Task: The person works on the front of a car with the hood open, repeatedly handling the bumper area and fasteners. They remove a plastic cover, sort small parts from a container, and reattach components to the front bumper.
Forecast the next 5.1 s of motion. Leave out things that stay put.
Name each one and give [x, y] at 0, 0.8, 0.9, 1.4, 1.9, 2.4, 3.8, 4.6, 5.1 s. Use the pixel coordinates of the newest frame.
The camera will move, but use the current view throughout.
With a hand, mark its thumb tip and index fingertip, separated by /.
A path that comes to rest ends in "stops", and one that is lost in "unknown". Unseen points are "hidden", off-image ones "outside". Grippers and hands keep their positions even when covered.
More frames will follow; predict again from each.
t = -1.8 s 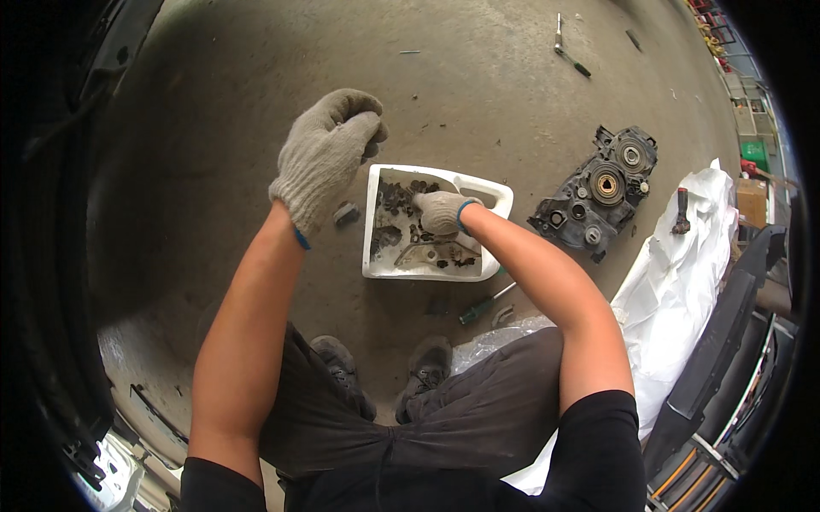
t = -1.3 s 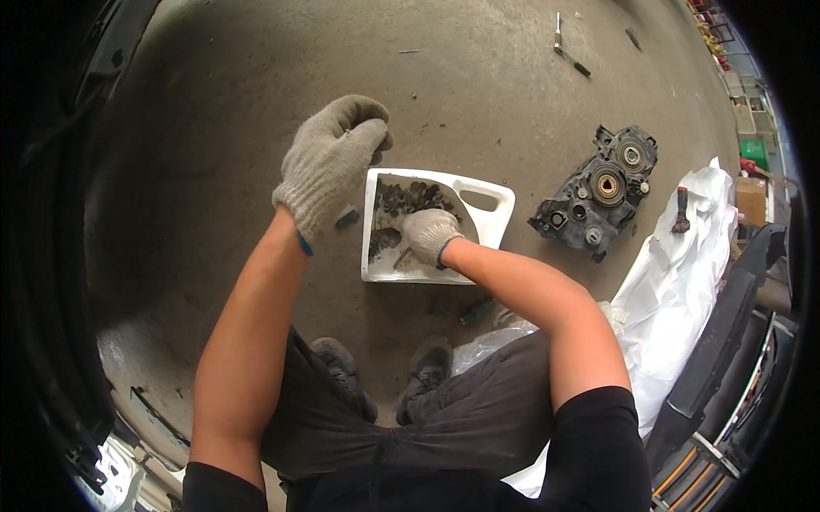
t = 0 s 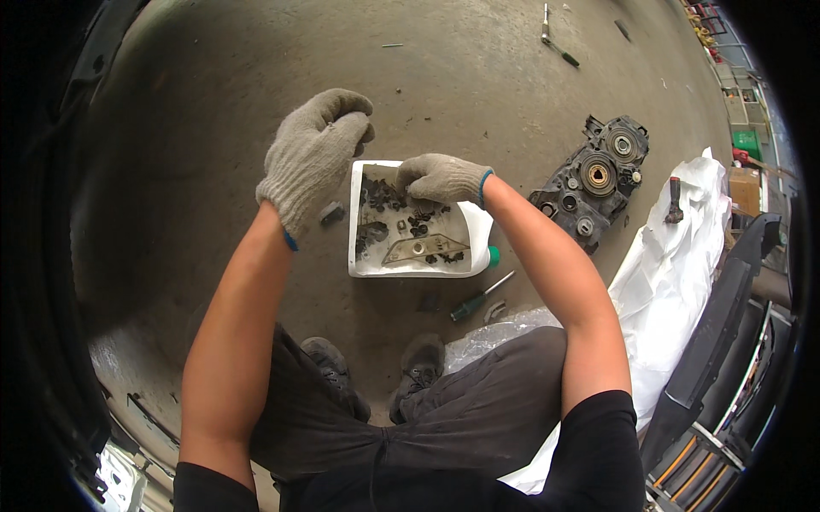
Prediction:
left hand: [362, 116]/[366, 113] [361, 117]/[365, 114] [359, 116]/[364, 113] [362, 117]/[366, 114] [355, 118]/[360, 114] [364, 113]/[369, 114] [359, 102]/[360, 104] [353, 109]/[355, 110] [339, 110]/[343, 110]
right hand: [416, 194]/[405, 194] [398, 210]/[391, 204] [392, 225]/[382, 213] [404, 242]/[402, 237] [406, 207]/[399, 196] [441, 163]/[437, 170] [389, 252]/[395, 236] [382, 242]/[380, 238] [377, 245]/[377, 232]

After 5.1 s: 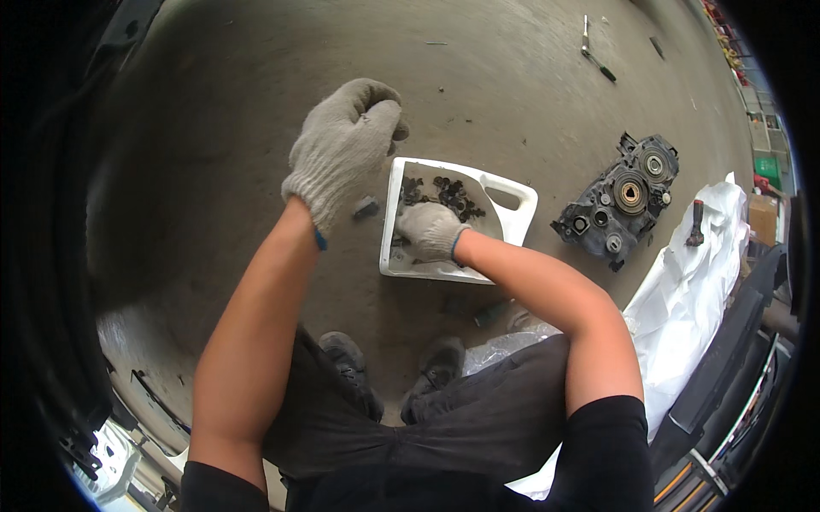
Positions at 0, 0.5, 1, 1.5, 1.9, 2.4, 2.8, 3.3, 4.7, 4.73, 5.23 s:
small dark screws: hidden [444, 156] [437, 147] [439, 137] [440, 130] [428, 132] [418, 134] [413, 130] [434, 132] stops
left hand: [395, 103]/[397, 104] [396, 139]/[401, 129] [432, 146]/[437, 141] [434, 140]/[440, 138] [430, 128]/[433, 140] [421, 124]/[411, 134] [418, 142]/[403, 144] [414, 140]/[398, 141] [433, 144]/[413, 144] stops
right hand: [409, 244]/[410, 231] [452, 165]/[457, 148] [447, 159]/[449, 136] [449, 152]/[443, 127] [454, 143]/[453, 125] [450, 170]/[449, 165] [414, 212]/[416, 202] [425, 221]/[423, 215] [456, 259]/[462, 252] [456, 257]/[462, 251] [438, 230]/[442, 216]

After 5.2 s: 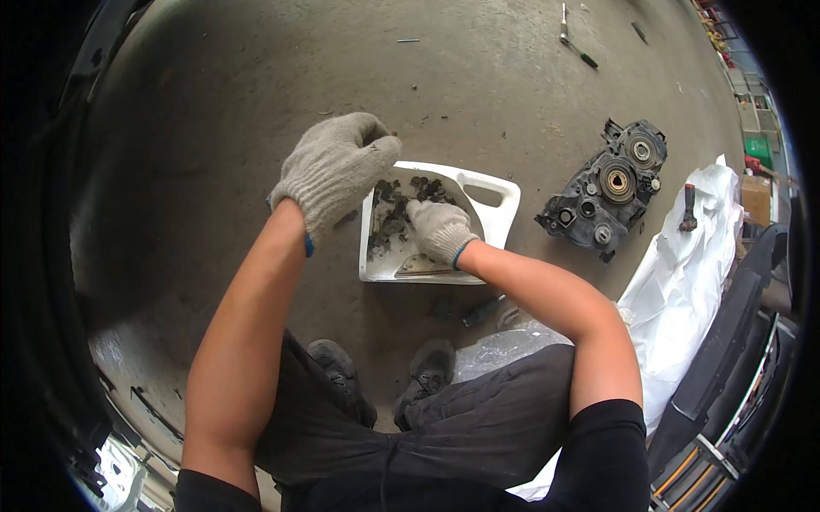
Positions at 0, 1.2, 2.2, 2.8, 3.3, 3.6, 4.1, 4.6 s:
small dark screws: [395, 133] [400, 140] hidden hidden [395, 133] [412, 129] hidden hidden
left hand: [393, 145]/[377, 145] [399, 150]/[383, 151] [412, 160]/[415, 178] [398, 140]/[403, 166] [386, 128]/[393, 129] [402, 129]/[404, 127] [386, 134]/[384, 132] [366, 115]/[374, 113]
right hand: [418, 231]/[422, 217] [408, 253]/[420, 231] [393, 287]/[401, 273] [420, 149]/[408, 135] [446, 125]/[436, 114] [419, 140]/[411, 116] [418, 171]/[411, 151] [421, 254]/[417, 232]

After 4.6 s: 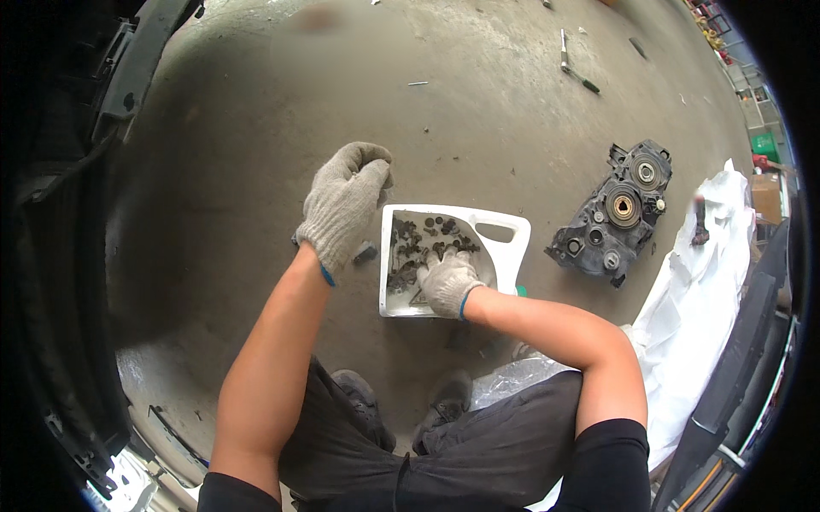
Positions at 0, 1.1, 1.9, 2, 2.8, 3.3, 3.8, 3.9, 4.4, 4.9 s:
left hand: [379, 166]/[387, 163] [370, 171]/[364, 166] [385, 179]/[381, 176] [383, 178]/[379, 176] [392, 179]/[387, 184] [386, 178]/[385, 179] [389, 183]/[384, 184] [385, 184]/[382, 187] [384, 183]/[382, 186] [395, 202]/[388, 200]
right hand: [437, 289]/[432, 269] [434, 257]/[441, 255] [495, 272]/[525, 247] [501, 263]/[528, 235] [422, 292]/[433, 277] [416, 308]/[416, 289] [429, 272]/[443, 266] [437, 272]/[449, 267] [423, 287]/[422, 281] [407, 291]/[411, 286]

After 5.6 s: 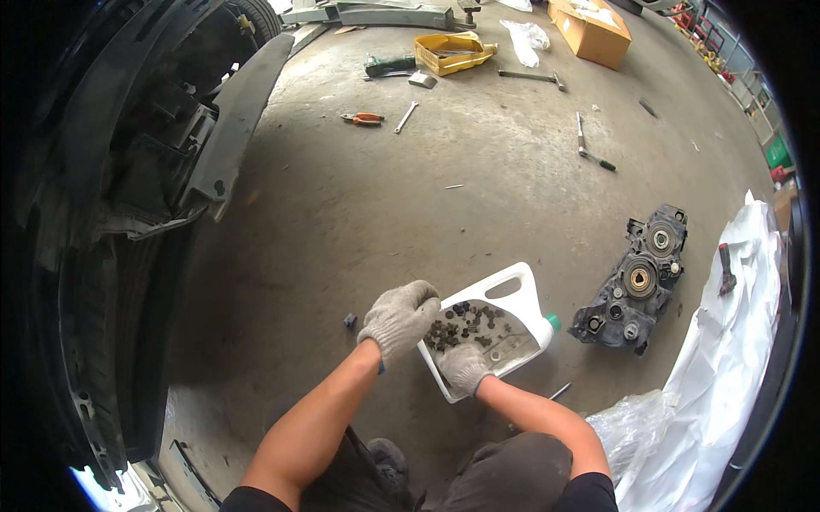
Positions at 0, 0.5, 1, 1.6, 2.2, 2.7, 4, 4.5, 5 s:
left hand: [436, 302]/[432, 300] [423, 278]/[419, 276] [430, 270]/[432, 270] [436, 273]/[439, 271] [443, 279]/[447, 276] [452, 300]/[456, 296] [455, 275]/[457, 271] [451, 274]/[454, 273] [448, 278]/[452, 280]
right hand: [449, 370]/[449, 361] [454, 363]/[457, 360] [477, 343]/[471, 334] [497, 329]/[485, 322] [508, 341]/[495, 323] [515, 349]/[506, 326] [478, 360]/[480, 354] stops

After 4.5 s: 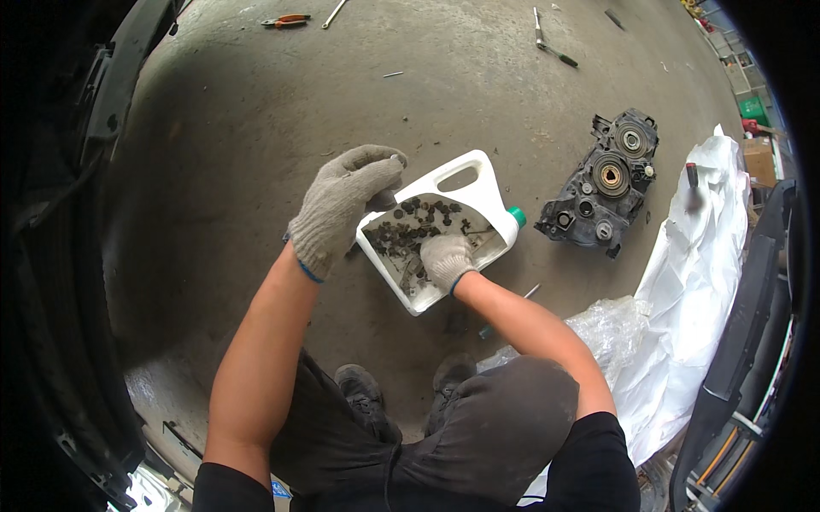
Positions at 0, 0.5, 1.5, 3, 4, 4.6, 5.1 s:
small dark screws: [395, 157] hidden hidden [430, 183] [396, 172] [398, 185] hidden
left hand: [396, 161]/[400, 160] [393, 167]/[398, 170] [415, 239]/[409, 236] [422, 185]/[418, 188] [394, 176]/[386, 179] [390, 189]/[385, 190] [399, 205]/[394, 204]
right hand: [434, 258]/[435, 256] [435, 262]/[434, 257] [461, 216]/[459, 210] [449, 176]/[444, 187] [425, 244]/[423, 233] [418, 230]/[426, 226] [396, 247]/[393, 246]

